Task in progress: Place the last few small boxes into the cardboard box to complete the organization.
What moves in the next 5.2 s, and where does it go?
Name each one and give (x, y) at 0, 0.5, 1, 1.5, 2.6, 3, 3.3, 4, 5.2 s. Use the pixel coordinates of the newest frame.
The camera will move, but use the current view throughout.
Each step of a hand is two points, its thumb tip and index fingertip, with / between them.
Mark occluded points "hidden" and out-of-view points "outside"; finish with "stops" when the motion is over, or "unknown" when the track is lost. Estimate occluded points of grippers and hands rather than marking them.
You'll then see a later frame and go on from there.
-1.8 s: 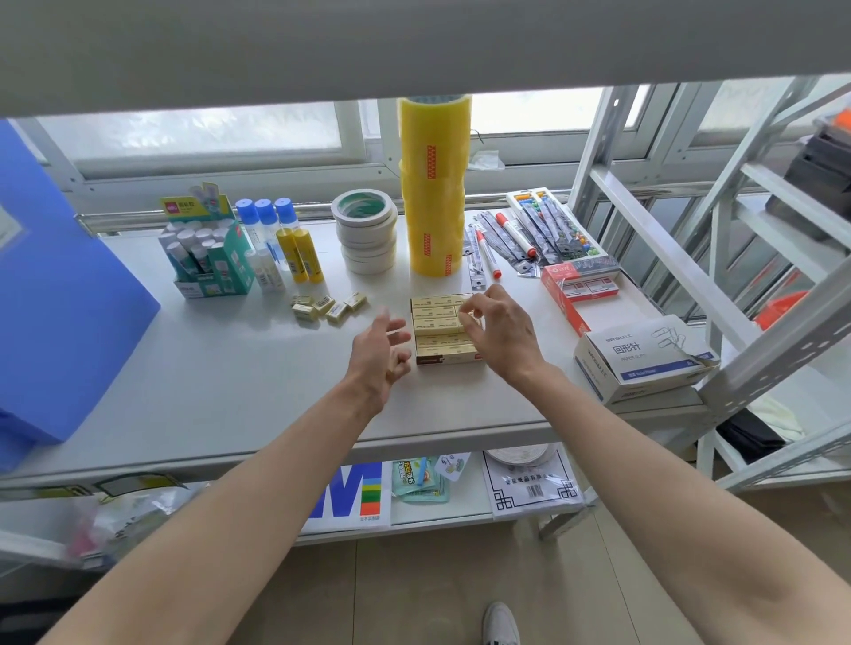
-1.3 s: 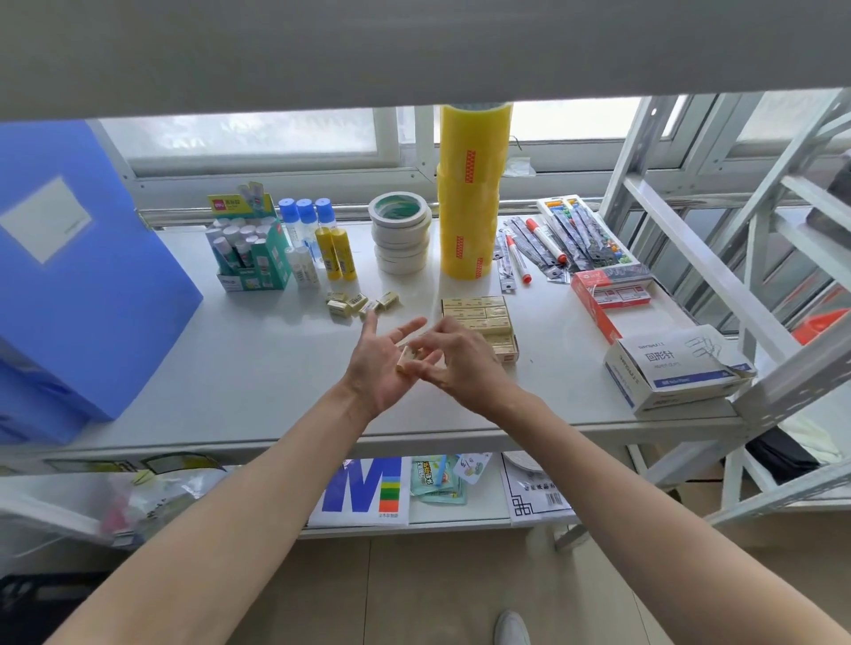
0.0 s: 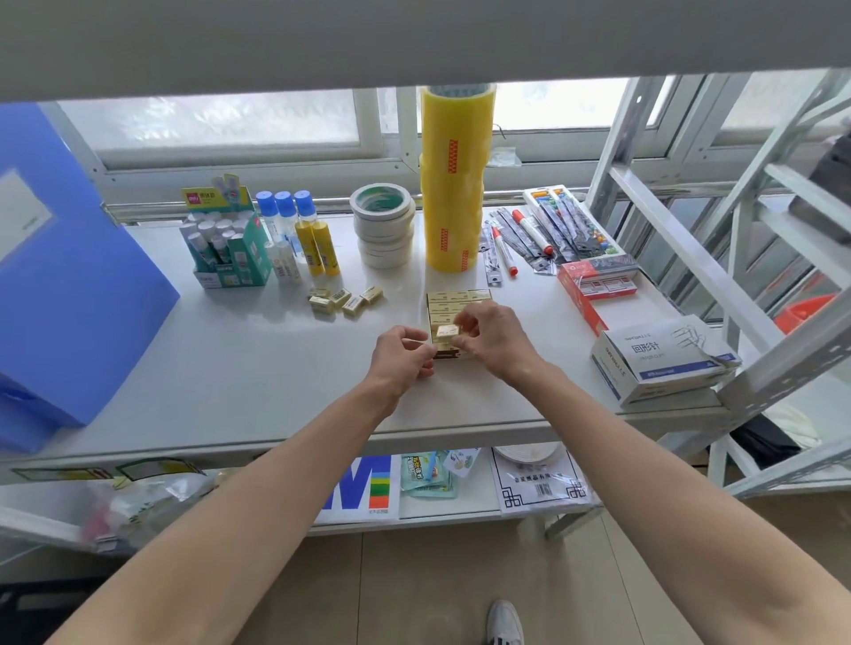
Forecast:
small tan eraser box: (372, 294) (372, 294) (372, 294) hidden (383, 326) (394, 316) (415, 325) (436, 331) (464, 329)
small tan eraser box: (354, 305) (354, 305) (354, 305) (350, 305) (317, 320) (340, 331) hidden hidden hidden
left hand: (431, 346)/(425, 339) (430, 351)/(426, 340) (335, 323)/(310, 297) (363, 312)/(350, 288) (336, 310)/(335, 318) (348, 309)/(360, 323) (392, 335)/(394, 325) (432, 319)/(431, 330) (438, 340)/(428, 332)
right hand: (453, 340)/(455, 323) (449, 338)/(448, 336) (363, 314)/(362, 290) (356, 315)/(356, 294) (388, 315)/(378, 325) (396, 313)/(389, 311) (409, 337)/(407, 314) (442, 324)/(442, 326) (462, 332)/(470, 316)

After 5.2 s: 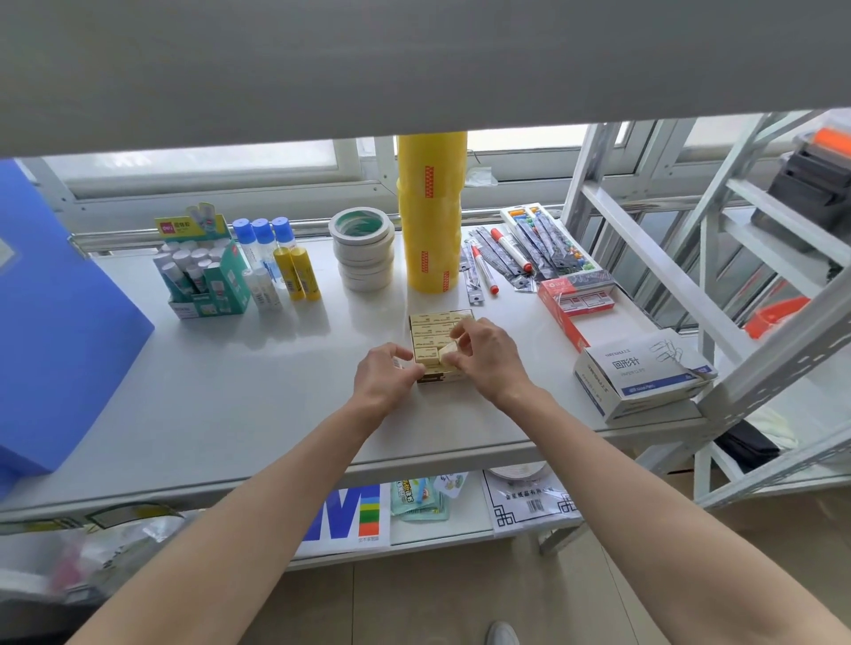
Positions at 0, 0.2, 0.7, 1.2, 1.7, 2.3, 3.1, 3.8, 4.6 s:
small tan eraser box: hidden hidden hidden hidden (396, 363) (442, 356) (472, 349) (477, 352) hidden
left hand: (422, 363)/(412, 355) (422, 363)/(412, 356) (421, 363)/(412, 356) (420, 358)/(411, 357) (388, 334)/(418, 347) (440, 350)/(442, 362) (419, 365)/(414, 358) (419, 366)/(414, 362) (375, 337)/(420, 373)
right hand: (445, 354)/(453, 338) (447, 353)/(454, 339) (448, 358)/(456, 348) (449, 354)/(456, 348) (393, 354)/(396, 350) (445, 344)/(445, 336) (470, 352)/(477, 341) (472, 349)/(475, 348) (384, 360)/(395, 361)

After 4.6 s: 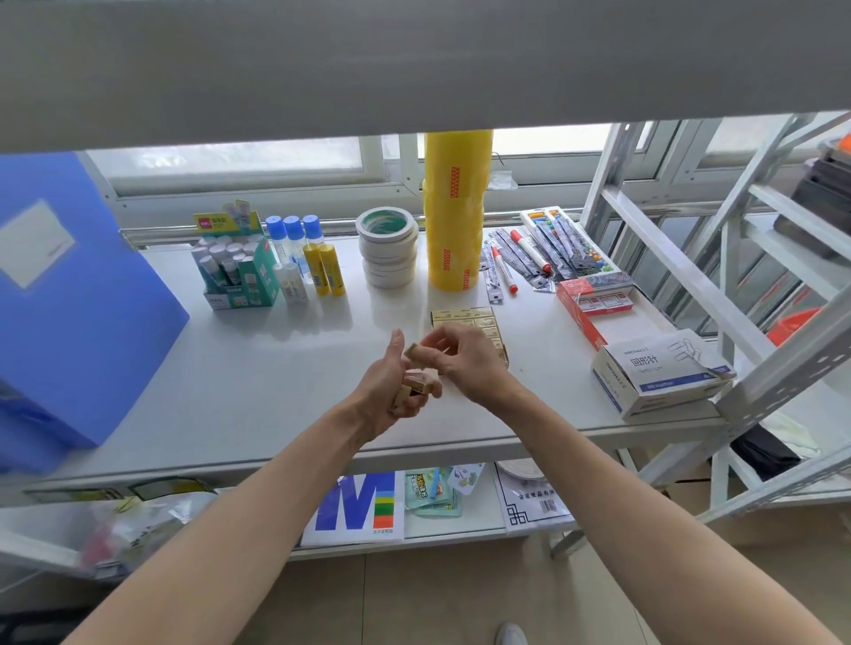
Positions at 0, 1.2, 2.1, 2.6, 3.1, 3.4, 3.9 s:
small tan eraser box: (416, 352) (469, 345) (450, 361) stops
small tan eraser box: hidden hidden hidden (416, 365) (405, 365) (430, 358) (433, 356)
left hand: (400, 329)/(442, 365) (424, 353)/(425, 357) (439, 361)/(434, 360) (393, 333)/(427, 350) (386, 331)/(431, 367) (419, 351)/(427, 365) (423, 349)/(428, 365)
right hand: (410, 350)/(419, 351) (464, 348)/(479, 342) (460, 357)/(460, 357) (449, 342)/(448, 344) (413, 354)/(416, 368) (432, 342)/(433, 354) (435, 353)/(441, 352)

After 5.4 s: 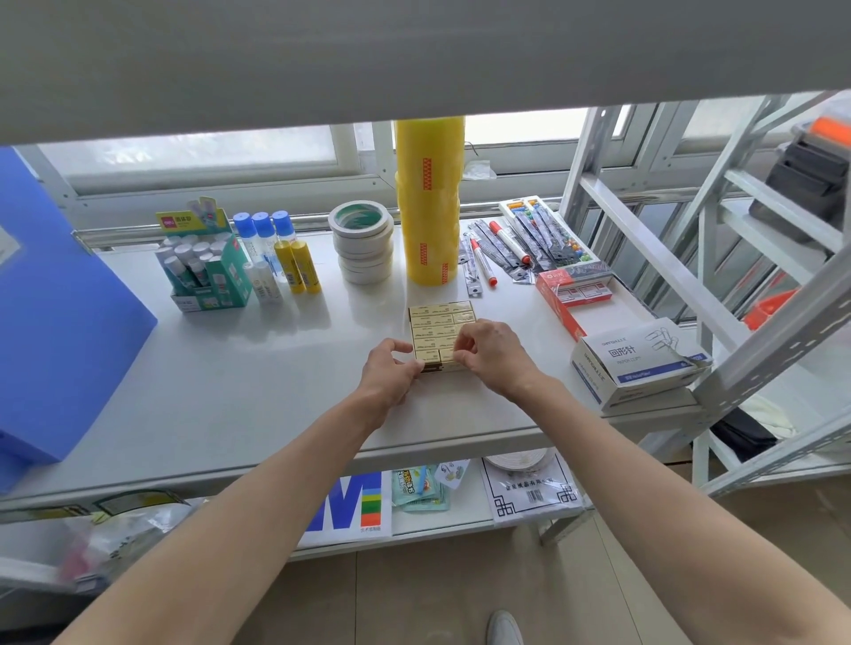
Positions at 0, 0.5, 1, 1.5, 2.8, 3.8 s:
small tan eraser box: hidden (382, 388) (373, 394) (408, 358) (474, 346) (471, 351)
left hand: (420, 357)/(412, 346) (376, 324)/(414, 351) (361, 308)/(429, 344) (401, 359)/(407, 366) (410, 355)/(405, 340) (416, 355)/(409, 344)
right hand: (458, 352)/(458, 353) (421, 347)/(420, 346) (372, 381)/(377, 378) (411, 343)/(411, 350) (482, 347)/(481, 332) (472, 351)/(477, 347)

